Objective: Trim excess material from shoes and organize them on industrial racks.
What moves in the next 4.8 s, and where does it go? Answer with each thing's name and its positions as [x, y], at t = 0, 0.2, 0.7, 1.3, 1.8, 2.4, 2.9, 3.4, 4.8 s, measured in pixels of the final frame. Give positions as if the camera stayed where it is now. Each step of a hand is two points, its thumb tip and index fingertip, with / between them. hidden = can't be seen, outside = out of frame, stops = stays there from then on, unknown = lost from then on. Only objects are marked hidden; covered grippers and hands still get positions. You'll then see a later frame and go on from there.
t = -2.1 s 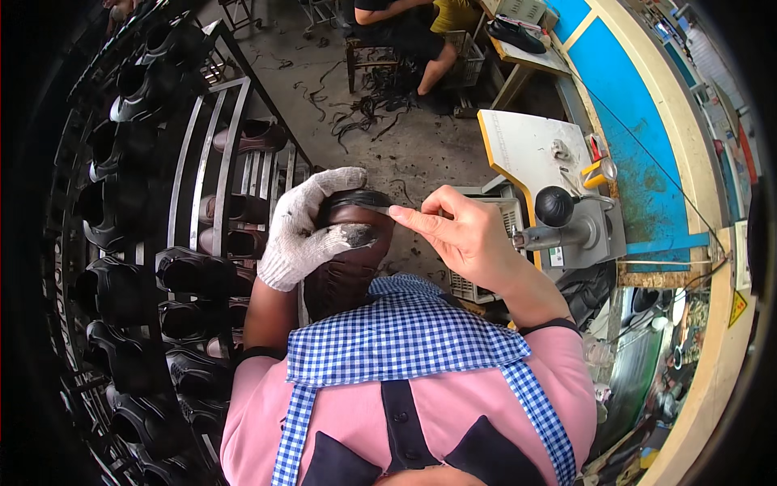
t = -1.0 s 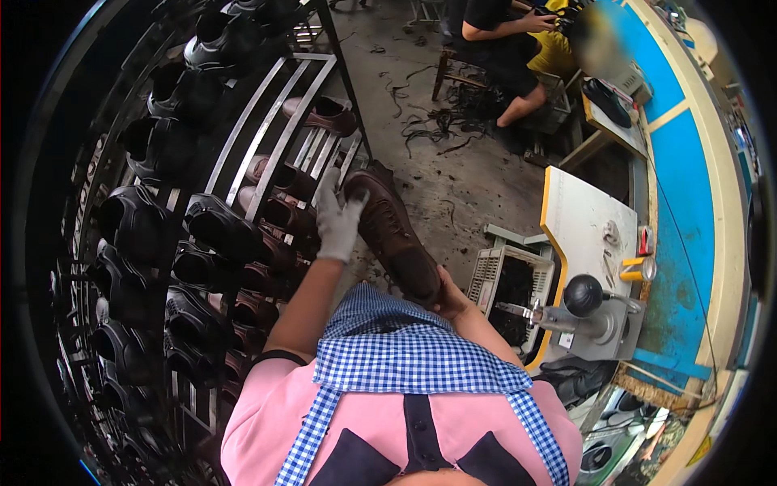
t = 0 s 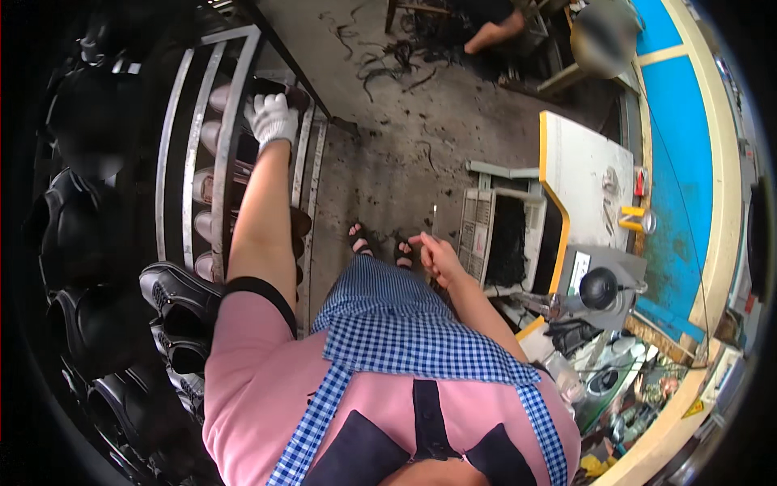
brown leather shoe: [261, 96] [331, 103] [471, 277] [426, 291] [423, 372] [444, 386] [445, 377] [420, 326] [275, 98]
small trimming knife: [433, 225] [442, 219] hidden hidden hidden [459, 336] [488, 306] [456, 253] [444, 270]
left hand: [294, 109]/[281, 100] [336, 109]/[324, 115] [438, 269]/[447, 260] [382, 225]/[341, 160] [417, 301]/[396, 211] [449, 353]/[472, 274] [457, 356]/[477, 276] [417, 277]/[423, 201] [359, 223]/[354, 196]
right hand: [424, 234]/[411, 242] [425, 222]/[417, 219] [480, 249]/[471, 199] [477, 263]/[429, 251] [452, 244]/[440, 232] [488, 321]/[490, 316] [488, 313]/[494, 310] [446, 274]/[451, 273] [427, 275]/[430, 283]

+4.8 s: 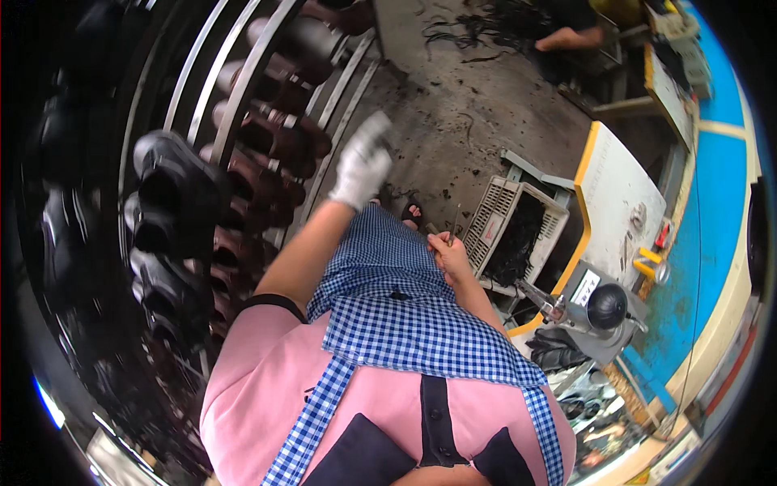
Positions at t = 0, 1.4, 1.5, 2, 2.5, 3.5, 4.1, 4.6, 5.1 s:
brown leather shoe: hidden [263, 394] [261, 420] [278, 472] [288, 404] outside [264, 466] outside [285, 437]
small trimming knife: [452, 233] hidden hidden [419, 346] [392, 373] [339, 418] [345, 404] [390, 349] [372, 323]
left hand: [378, 153]/[382, 123] [300, 329]/[296, 316] [306, 333]/[302, 314] [306, 357]/[307, 338] [363, 393]/[370, 387] [316, 412]/[320, 378] [316, 419]/[335, 381] [270, 370]/[261, 332] [265, 260]/[277, 230]
right hand: [432, 233]/[432, 243] [344, 335]/[331, 321] [346, 347]/[329, 343] [380, 344]/[387, 342] [406, 344]/[381, 305] [355, 407]/[334, 413] [355, 401]/[348, 404] [373, 363]/[376, 345] [408, 348]/[391, 322]

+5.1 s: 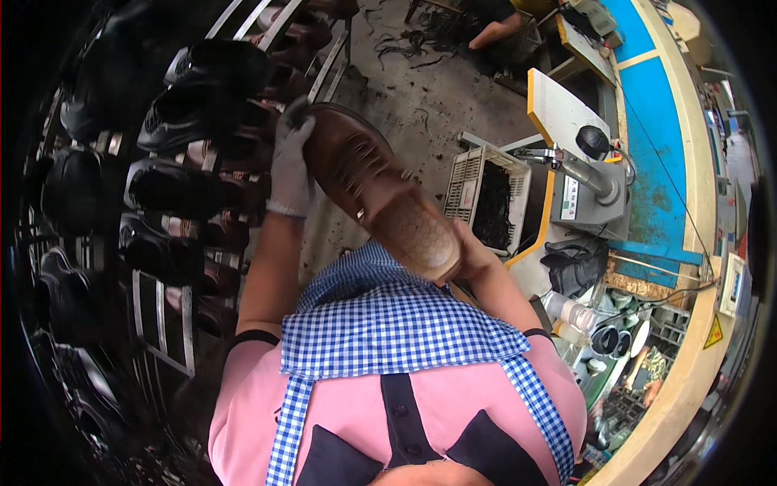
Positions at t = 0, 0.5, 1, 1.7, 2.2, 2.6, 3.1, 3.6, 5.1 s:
brown leather shoe: [379, 192] [343, 216] [270, 271] [248, 265] stops
brown leather shoe: hidden hidden hidden [269, 223] [368, 215] [358, 215] [346, 191] [348, 179] [361, 164]
small trimming knife: [400, 218] [376, 229] [359, 237] hidden hidden [415, 241] [412, 235] [409, 227] [411, 163]
left hand: [301, 118]/[309, 103] [332, 212]/[345, 213] [290, 284]/[294, 283] [272, 222]/[262, 210] [341, 219]/[342, 202] [372, 224]/[378, 202] [343, 202]/[345, 178] [377, 209]/[380, 177] [357, 171]/[357, 150]
right hand: [451, 212]/[418, 217] [408, 211]/[381, 229] [353, 250]/[355, 249] [403, 240]/[400, 244] [381, 235]/[380, 175] [403, 220]/[398, 202] [401, 254]/[398, 245] [410, 197]/[399, 178] [434, 203]/[424, 165]

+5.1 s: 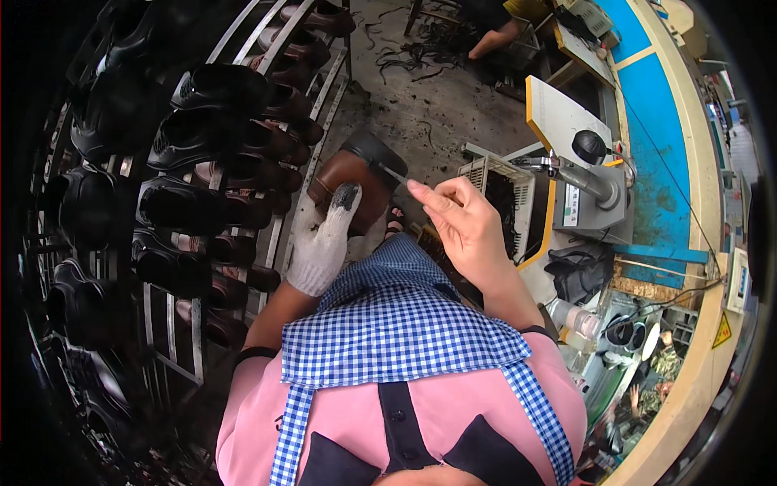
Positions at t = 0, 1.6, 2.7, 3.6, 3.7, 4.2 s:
brown leather shoe: [356, 182] [360, 159] [351, 229] [352, 227] [353, 227] [385, 189]
small trimming knife: [402, 180] hidden [420, 181] [411, 190] [411, 178] hidden
left hand: [351, 189]/[352, 169] [388, 261]/[395, 238] [376, 218]/[374, 153] [376, 219]/[369, 160] [370, 209]/[361, 152] [325, 136]/[317, 135]
right hand: [426, 217]/[413, 182] [422, 217]/[404, 201] [421, 186]/[413, 165] [444, 208]/[418, 187] [431, 201]/[419, 168] [435, 205]/[394, 223]

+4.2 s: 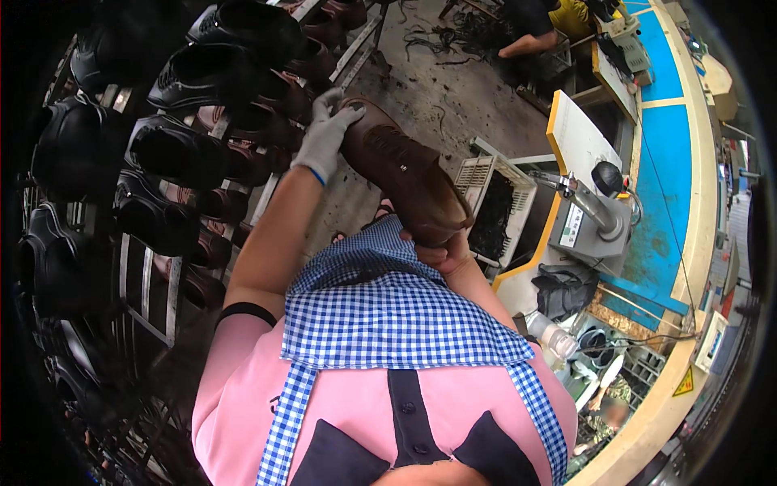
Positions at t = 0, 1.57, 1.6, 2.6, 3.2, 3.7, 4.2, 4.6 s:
brown leather shoe: hidden [279, 163] [279, 162] [437, 175] [436, 165] [436, 146] [418, 220] [413, 233]
small trimming knife: hidden hidden hidden [474, 208] [484, 160] [494, 184] [508, 224] [469, 251]
left hand: [352, 103]/[342, 99] [291, 179]/[282, 174] [292, 176]/[282, 170] [422, 181]/[425, 163] [436, 186]/[442, 172] [404, 95]/[370, 46] [455, 216]/[469, 147] [463, 244]/[476, 175]
right hand: [450, 200]/[404, 210] [430, 236]/[424, 241] [430, 237]/[424, 242] [464, 193]/[471, 171] [491, 184]/[468, 174] [501, 211]/[451, 186] [499, 196]/[502, 184] [501, 230]/[505, 222]

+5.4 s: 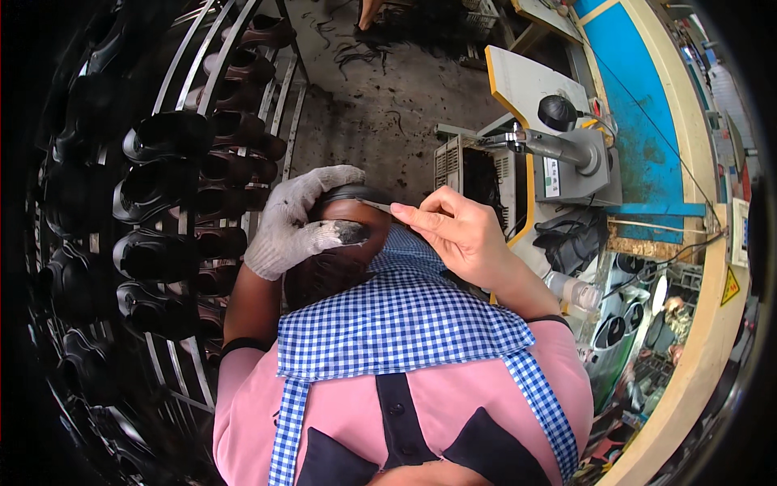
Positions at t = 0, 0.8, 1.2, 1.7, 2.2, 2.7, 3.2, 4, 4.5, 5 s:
brown leather shoe: [338, 247] [331, 248] [333, 246] [336, 243] [333, 175] [327, 248] [269, 246] [257, 242] [241, 236] [241, 236]
brown leather shoe: hidden hidden hidden hidden hidden hidden hidden [272, 213] [336, 166] [323, 170]
small trimming knife: [388, 209] [398, 210] [399, 209] [395, 206] hidden hidden hidden hidden hidden [366, 187]
right hand: [417, 225]/[396, 208] [436, 228]/[411, 213] [434, 223]/[412, 209] [432, 222]/[409, 206] [417, 227]/[414, 171] [406, 204]/[405, 203] [420, 214]/[419, 214] [436, 225]/[432, 232] [358, 186]/[357, 152] [371, 178]/[353, 156]

